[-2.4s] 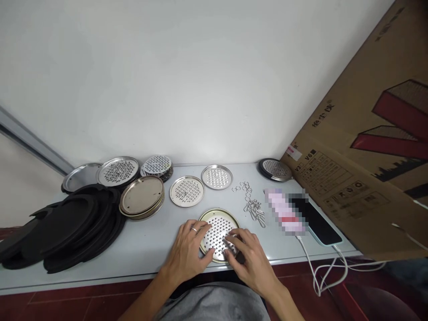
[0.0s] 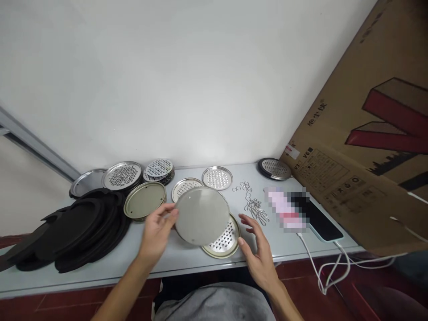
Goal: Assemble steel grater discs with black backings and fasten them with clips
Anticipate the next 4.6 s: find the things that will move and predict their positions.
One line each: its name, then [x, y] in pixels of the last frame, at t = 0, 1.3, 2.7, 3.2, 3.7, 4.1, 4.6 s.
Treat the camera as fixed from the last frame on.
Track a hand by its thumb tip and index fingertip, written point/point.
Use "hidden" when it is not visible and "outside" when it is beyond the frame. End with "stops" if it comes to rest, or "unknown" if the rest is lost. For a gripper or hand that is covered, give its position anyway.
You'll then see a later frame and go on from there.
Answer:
plain steel lid: hidden [219, 233] [249, 209] stops
right hand: [240, 236]/[241, 217] [233, 236]/[235, 233] [262, 229]/[263, 228] [261, 228]/[262, 228] [260, 230]/[261, 229] stops

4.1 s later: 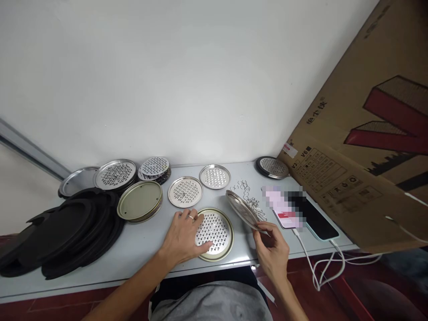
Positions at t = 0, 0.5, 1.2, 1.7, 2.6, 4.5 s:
plain steel lid: [243, 210] [245, 208] [241, 211] [234, 205] [240, 207] [138, 200]
gold lid with printed face: [140, 200] [140, 200] [131, 194] [137, 213] [132, 196] hidden
steel grater disc: [116, 174] [116, 174] [116, 174] [116, 174] [116, 174] [94, 157]
left hand: [209, 242]/[205, 219] [164, 211]/[163, 198] [108, 203]/[110, 204] [106, 221]/[113, 218] [136, 224]/[133, 223] [72, 149]/[63, 154]
right hand: [256, 229]/[257, 229] [255, 229]/[256, 229] [254, 229]/[254, 228] [248, 224]/[249, 224] [250, 225]/[253, 225] [245, 236]/[244, 226]

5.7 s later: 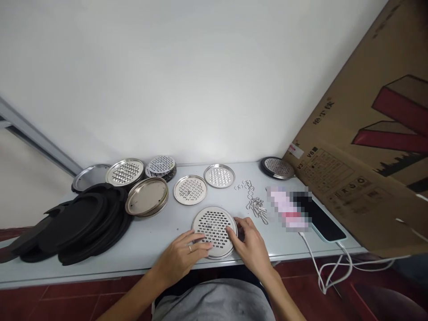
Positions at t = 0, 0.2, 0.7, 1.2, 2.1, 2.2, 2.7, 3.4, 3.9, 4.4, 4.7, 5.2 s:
steel grater disc: [215, 231] [216, 229] [217, 229] [220, 229] [220, 244] [220, 242] [229, 230] [231, 228] [233, 227] [235, 229] [248, 225] [245, 226]
black round backing: [70, 223] [70, 223] [70, 223] [70, 223] [70, 223] [70, 223] [70, 223] [67, 223] [79, 209] [81, 212] [82, 212] [72, 200]
left hand: [199, 252]/[208, 255] [202, 255]/[208, 237] [203, 231]/[198, 216] [204, 227]/[200, 214] [202, 232]/[202, 220] [199, 235]/[199, 220] [98, 205]/[82, 195] [104, 201]/[106, 184] [102, 187]/[106, 180] [99, 188]/[106, 180] [99, 189]/[100, 186] [62, 181]/[61, 178]
right hand: [230, 226]/[231, 219] [232, 226]/[233, 218] [231, 229]/[234, 220] [236, 226]/[231, 224] [232, 239]/[227, 233] [231, 237]/[227, 232] [238, 222]/[234, 218] [241, 223]/[241, 215] [245, 222]/[243, 214] [247, 220]/[248, 215] [255, 221]/[254, 217] [254, 220]/[251, 215]

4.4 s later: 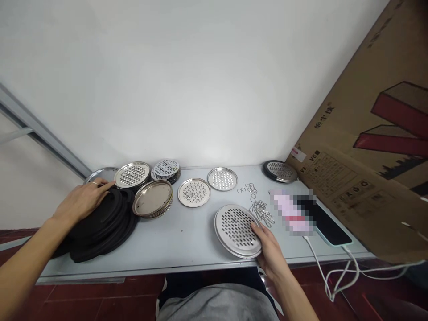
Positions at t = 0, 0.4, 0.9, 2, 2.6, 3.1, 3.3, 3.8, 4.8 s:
steel grater disc: [238, 231] [251, 227] [248, 228] [218, 248] [222, 250] [216, 244] [228, 245] hidden hidden
black round backing: [92, 212] [93, 212] [85, 200] [202, 229] [214, 241] [210, 238] [221, 240] [220, 240] [215, 234]
left hand: [108, 190]/[115, 182] [109, 190]/[109, 188] [76, 183]/[76, 180] [190, 215]/[191, 204] [205, 236]/[202, 216] [198, 227]/[197, 215] [216, 278]/[207, 219] [207, 225]/[209, 223] [202, 222]/[206, 213]
right hand: [250, 223]/[251, 218] [258, 223]/[257, 219] [257, 222]/[254, 217] [236, 236]/[235, 225] [235, 235]/[237, 222] [230, 234]/[230, 220] [239, 233]/[238, 224] [242, 237]/[241, 224] [261, 214]/[260, 209]

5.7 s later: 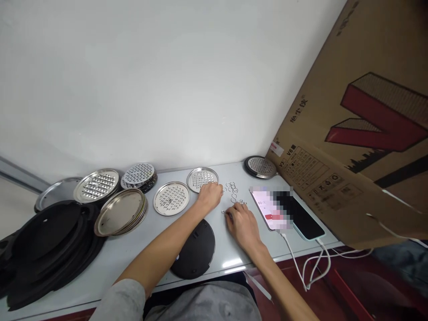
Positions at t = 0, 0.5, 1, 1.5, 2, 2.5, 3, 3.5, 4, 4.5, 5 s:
small metal clip: [225, 212] [224, 212] [209, 233] [205, 251] [202, 254] [205, 261] [206, 273] [205, 279] [205, 286] [206, 267] [205, 258]
small metal ring: hidden [214, 208] [203, 239] hidden hidden hidden [204, 272] [202, 280] [202, 284] [205, 264] [203, 259]
left hand: [225, 195]/[223, 188] [210, 209]/[212, 212] [198, 236]/[198, 235] [196, 258]/[203, 261] [198, 263]/[198, 272] [200, 268]/[205, 276] [198, 272]/[201, 280] [201, 274]/[200, 280] [204, 278]/[202, 283] [203, 262]/[205, 263] [203, 268]/[200, 266]
right hand: [230, 214]/[228, 215] [228, 213]/[226, 218] [209, 234]/[209, 240] [205, 250]/[206, 255] [200, 254]/[203, 259] [205, 260]/[206, 262] [207, 271]/[202, 274] [208, 273]/[204, 284] [207, 277]/[203, 288] [204, 267]/[203, 269] [208, 260]/[203, 259]

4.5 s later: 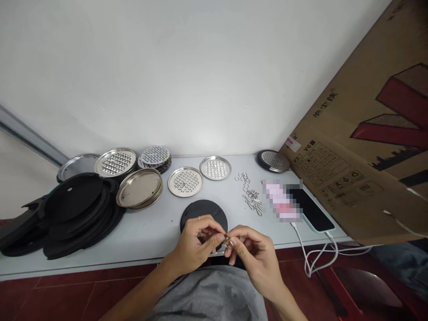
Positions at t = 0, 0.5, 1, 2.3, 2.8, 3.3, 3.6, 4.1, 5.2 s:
black round backing: [203, 225] [203, 225] [203, 225] [203, 225] [203, 225] [203, 225] [205, 227] [208, 233] [206, 234]
small metal clip: [229, 239] [225, 232] [224, 238] [232, 240] [227, 237] [226, 231] [228, 214] [219, 207] [218, 208]
small metal ring: [225, 237] [223, 233] [221, 238] [223, 243] [221, 240] [224, 219] [226, 211] [217, 204] hidden
left hand: [225, 235]/[225, 238] [223, 241]/[220, 239] [220, 244]/[220, 246] [217, 246]/[220, 253] [217, 242]/[219, 242] [222, 224]/[224, 230] [218, 228]/[213, 197] [219, 231]/[216, 202] [213, 218]/[219, 206]
right hand: [228, 239]/[224, 241] [228, 235]/[223, 233] [229, 240]/[222, 240] [226, 238]/[225, 240] [226, 235]/[223, 239] [225, 232]/[218, 234] [230, 216]/[226, 214] [225, 210]/[216, 207] [226, 213]/[215, 206]

